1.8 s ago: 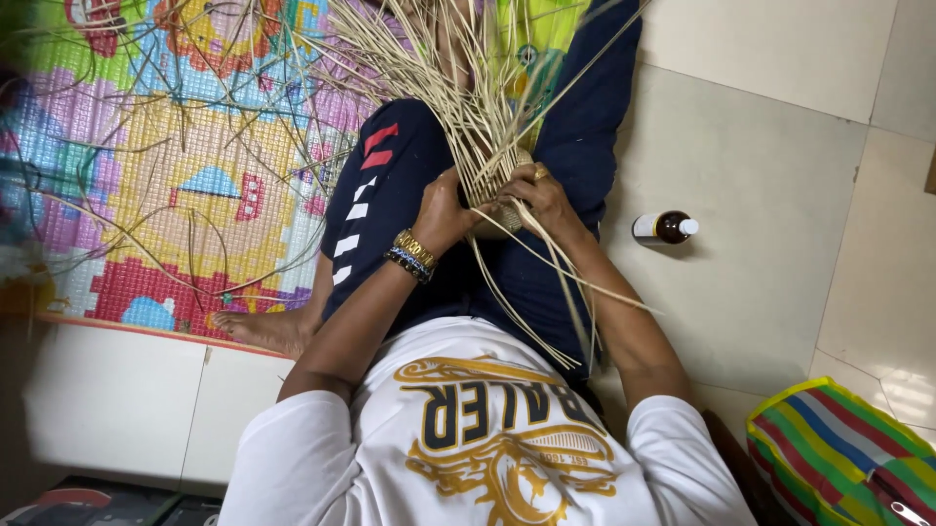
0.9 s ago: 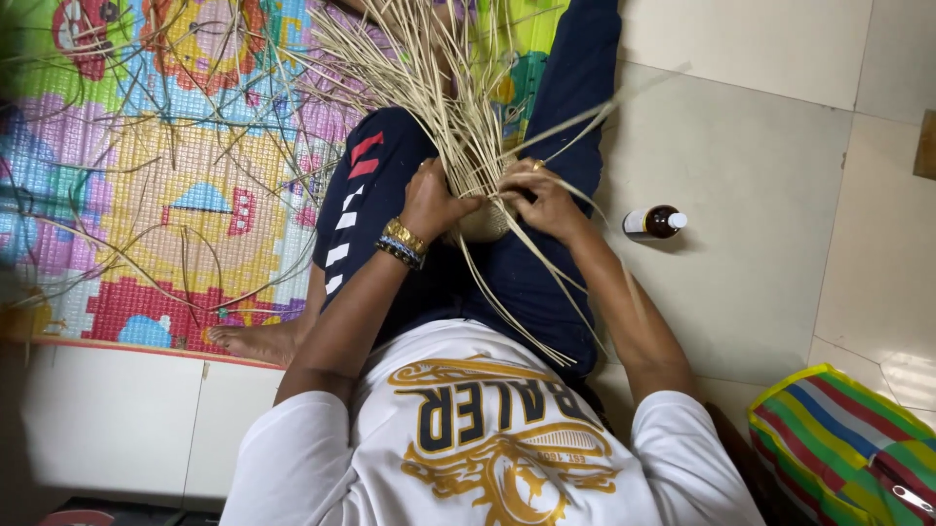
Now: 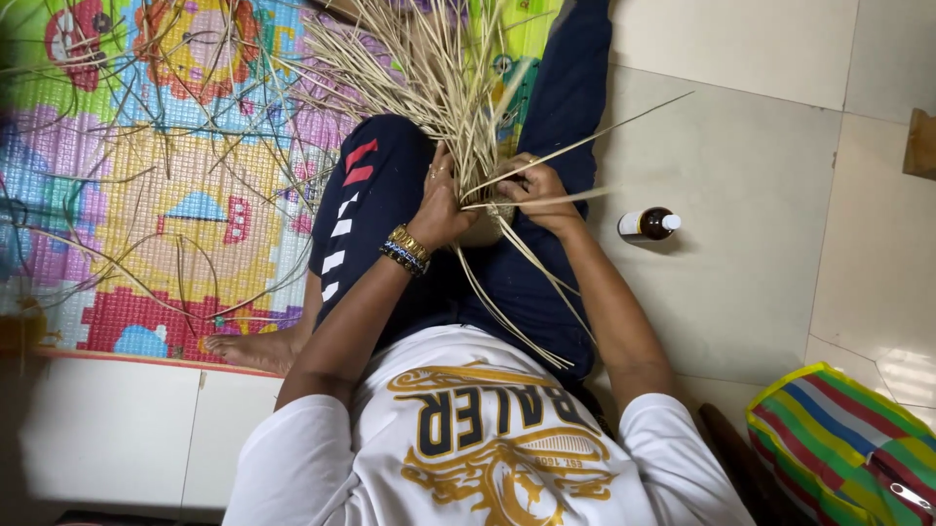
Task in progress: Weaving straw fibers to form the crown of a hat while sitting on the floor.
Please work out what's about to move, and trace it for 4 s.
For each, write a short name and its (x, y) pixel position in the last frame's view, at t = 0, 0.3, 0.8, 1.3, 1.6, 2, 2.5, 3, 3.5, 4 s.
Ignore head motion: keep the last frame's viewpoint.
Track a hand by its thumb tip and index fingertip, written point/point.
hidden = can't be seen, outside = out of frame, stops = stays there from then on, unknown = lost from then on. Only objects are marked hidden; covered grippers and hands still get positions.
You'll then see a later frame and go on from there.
left hand: (477, 212)/(482, 180) (478, 211)/(487, 179) (477, 215)/(465, 153) (482, 214)/(475, 161) (482, 214)/(478, 162) (481, 215)/(485, 176) (481, 214)/(493, 179) (478, 218)/(495, 175) (482, 222)/(483, 162) (500, 206)/(501, 186)
right hand: (497, 183)/(497, 176) (491, 193)/(493, 184) (494, 196)/(500, 195) (495, 166)/(492, 165) (499, 186)/(496, 178) (497, 204)/(497, 181) (495, 206)/(497, 185) (516, 204)/(510, 185) (509, 192)/(503, 193) (508, 191)/(500, 203)

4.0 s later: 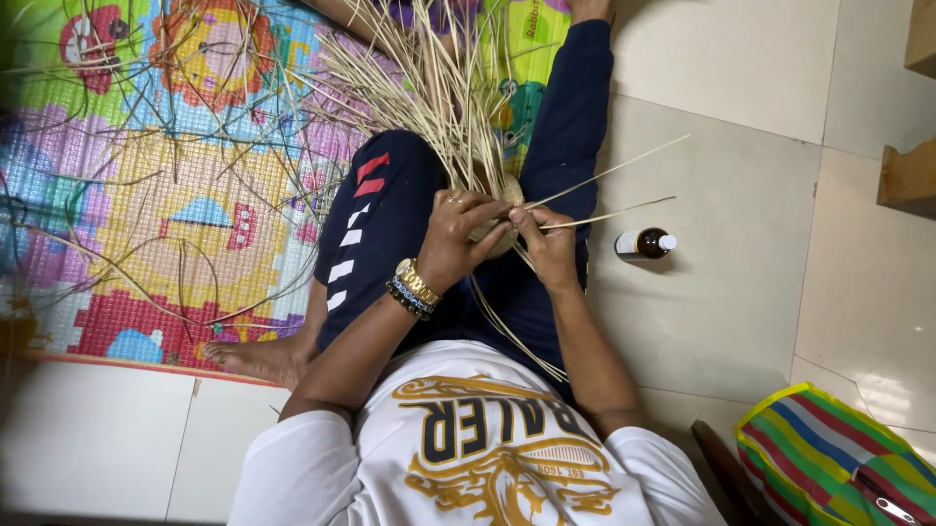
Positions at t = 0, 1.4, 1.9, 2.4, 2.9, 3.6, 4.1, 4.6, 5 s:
left hand: (509, 226)/(511, 208) (489, 215)/(467, 161) (461, 229)/(482, 195) (457, 208)/(440, 164) (418, 169)/(435, 155) (276, 68)/(300, 59) (485, 256)/(455, 206) (510, 207)/(487, 196) (532, 378)/(561, 304)
right hand: (515, 213)/(507, 223) (449, 206)/(452, 215) (456, 215)/(459, 220) (441, 215)/(454, 219) (449, 228)/(451, 226) (471, 251)/(462, 246) (520, 208)/(513, 188) (506, 227)/(505, 208) (505, 242)/(479, 193)

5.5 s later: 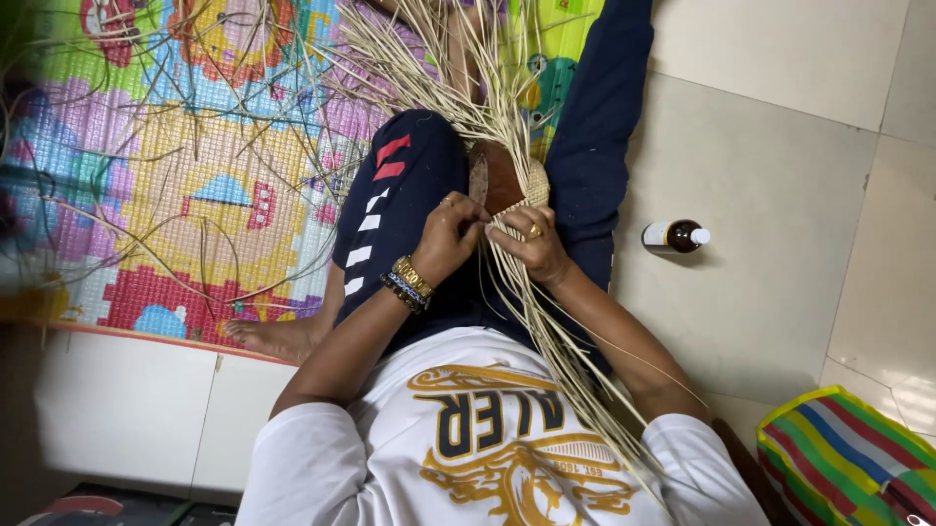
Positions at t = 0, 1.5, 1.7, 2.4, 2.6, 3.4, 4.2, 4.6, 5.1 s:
left hand: (481, 225)/(487, 218) (484, 224)/(488, 219) (485, 222)/(490, 219) (498, 226)/(492, 209) (500, 228)/(489, 209) (507, 224)/(494, 208) (504, 225)/(506, 205) (503, 218)/(503, 204) (516, 219)/(504, 202)
right hand: (489, 242)/(486, 229) (491, 226)/(494, 221) (492, 236)/(495, 232) (499, 224)/(497, 223) (493, 211)/(494, 208) (501, 228)/(504, 224) (512, 221)/(512, 212) (515, 229)/(514, 218) (518, 230)/(517, 218)

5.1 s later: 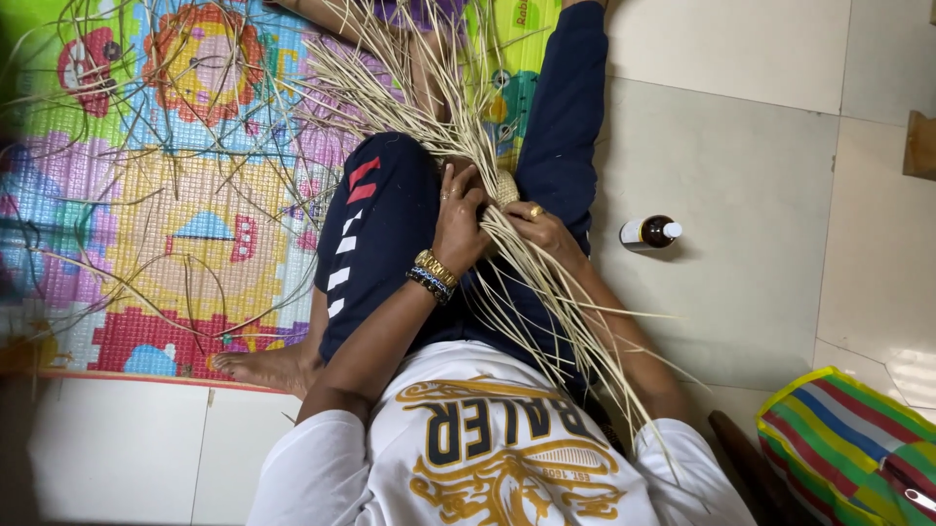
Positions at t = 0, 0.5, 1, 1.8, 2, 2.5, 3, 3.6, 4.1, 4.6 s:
partly woven straw hat crown: (491, 196) (487, 197) (488, 206) (487, 214) stops
left hand: (500, 222)/(486, 207) (493, 213)/(489, 202) (473, 177)/(476, 160) (468, 229)/(449, 221) (464, 236)/(447, 230) (462, 230)/(452, 226) (463, 230)/(451, 231) (462, 230)/(446, 227) (488, 200)/(487, 202) (456, 232)/(456, 227)
right hand: (501, 233)/(499, 221) (505, 229)/(502, 216) (468, 293)/(458, 268) (647, 303)/(629, 342) (573, 233)/(570, 234) (507, 201)/(489, 192) (498, 203)/(502, 200) (500, 205)/(506, 211) (460, 226)/(464, 231) (502, 216)/(496, 200)

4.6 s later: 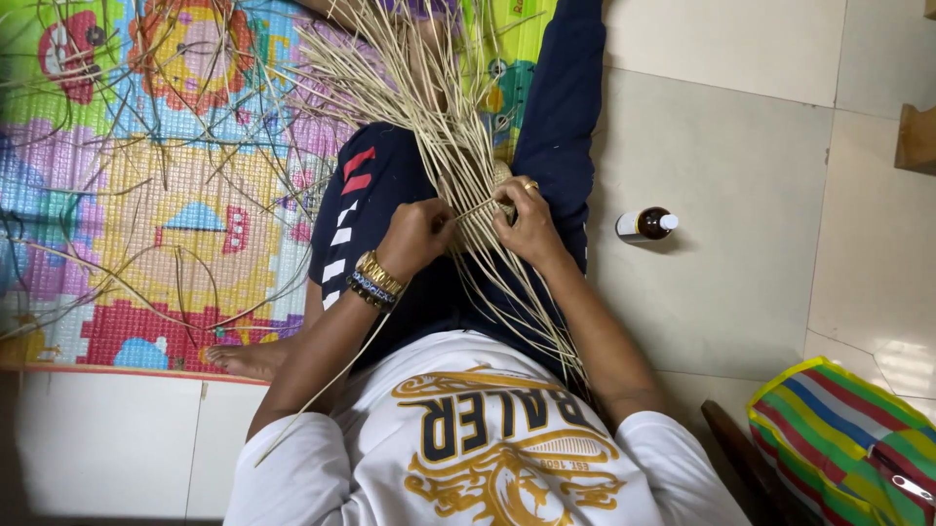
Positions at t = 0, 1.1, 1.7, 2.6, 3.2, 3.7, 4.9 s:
left hand: (452, 227)/(452, 222) (442, 228)/(446, 220) (443, 226)/(446, 220) (295, 89)/(291, 75) (326, 205)/(322, 206) (454, 202)/(447, 195) (459, 226)/(447, 187)
right hand: (499, 211)/(492, 195) (466, 219)/(450, 217) (462, 233)/(460, 235) (459, 232)/(462, 224) (463, 223)/(456, 212) (496, 210)/(486, 234) (463, 139)/(460, 145)

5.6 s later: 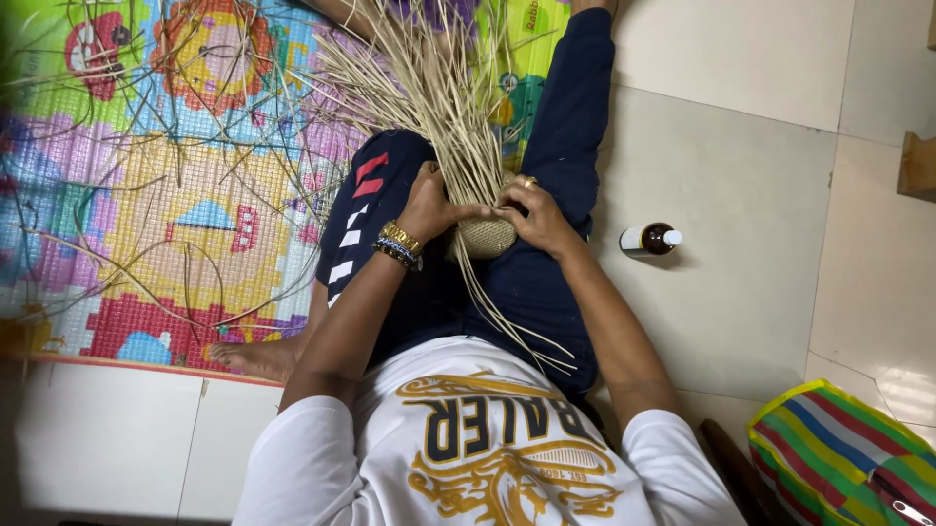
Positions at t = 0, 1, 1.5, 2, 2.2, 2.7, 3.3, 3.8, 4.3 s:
partly woven straw hat crown: (484, 225) (484, 222) (485, 224) (487, 223) (480, 209) (488, 206) stops
left hand: (487, 211)/(459, 179) (483, 195)/(468, 184) (485, 199)/(471, 189) (497, 215)/(494, 194) (519, 261)/(530, 227) (460, 227)/(463, 221) (459, 226)/(465, 221) stops
right hand: (494, 209)/(497, 197) (504, 201)/(498, 188) (506, 212)/(501, 197) (503, 204)/(505, 198) (502, 187)/(494, 179) (465, 238)/(460, 228) (473, 243)/(470, 236) (478, 237)/(478, 232) (481, 239)/(480, 230)

